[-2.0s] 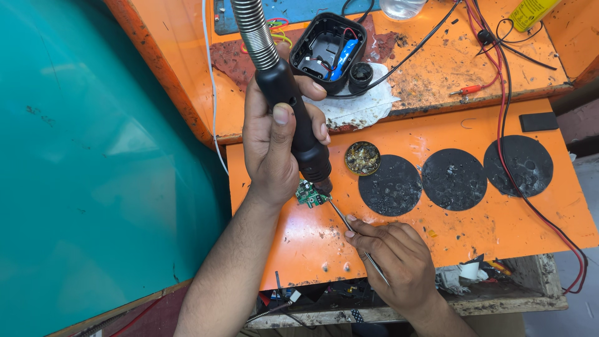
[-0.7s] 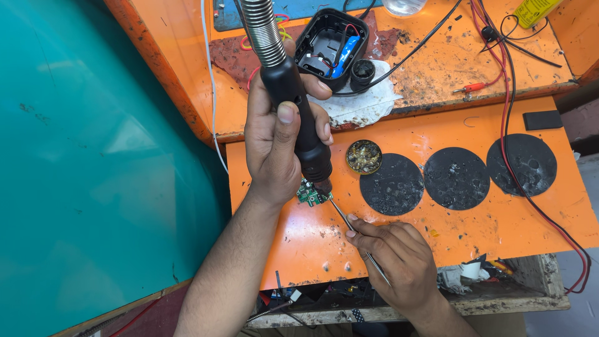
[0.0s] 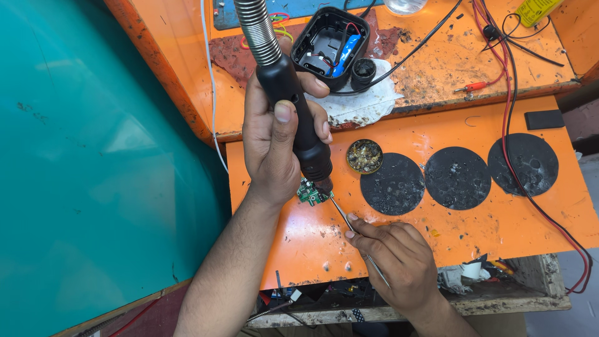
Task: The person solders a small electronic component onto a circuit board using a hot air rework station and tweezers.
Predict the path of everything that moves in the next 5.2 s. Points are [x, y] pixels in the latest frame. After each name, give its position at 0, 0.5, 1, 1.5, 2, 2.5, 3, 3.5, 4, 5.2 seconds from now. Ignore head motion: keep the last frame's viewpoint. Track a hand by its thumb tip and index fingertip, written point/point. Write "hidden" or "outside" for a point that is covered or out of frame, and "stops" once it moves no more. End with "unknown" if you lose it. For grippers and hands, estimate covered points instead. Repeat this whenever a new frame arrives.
metal tweezers: [359, 241] [361, 239] [362, 239] [363, 239] [364, 240] [366, 236] [370, 238] [352, 247] [344, 246] [346, 241]
right hand: [356, 244]/[353, 234] [356, 242]/[355, 235] [358, 243]/[358, 236] [358, 244]/[358, 237] [359, 242]/[361, 238] [361, 240]/[360, 232] [364, 243]/[363, 233] [344, 246]/[352, 240] [334, 242]/[342, 237] [340, 242]/[345, 244]

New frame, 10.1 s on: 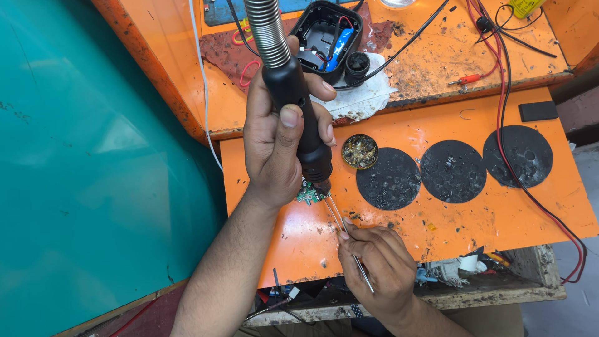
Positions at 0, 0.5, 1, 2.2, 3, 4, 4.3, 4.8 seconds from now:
left hand: [289, 111]/[284, 54] [289, 111]/[284, 55] [288, 112]/[285, 56] [288, 112]/[285, 57] [283, 110]/[279, 54] [280, 103]/[277, 44] stops

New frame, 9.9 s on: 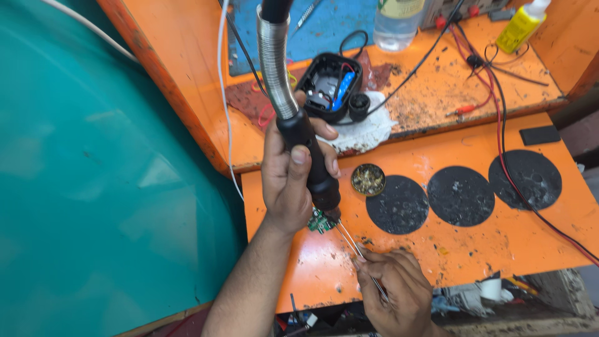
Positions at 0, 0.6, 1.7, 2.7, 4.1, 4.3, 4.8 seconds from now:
metal tweezers: [364, 261] [364, 260] [366, 262] [365, 263] [369, 272] stops

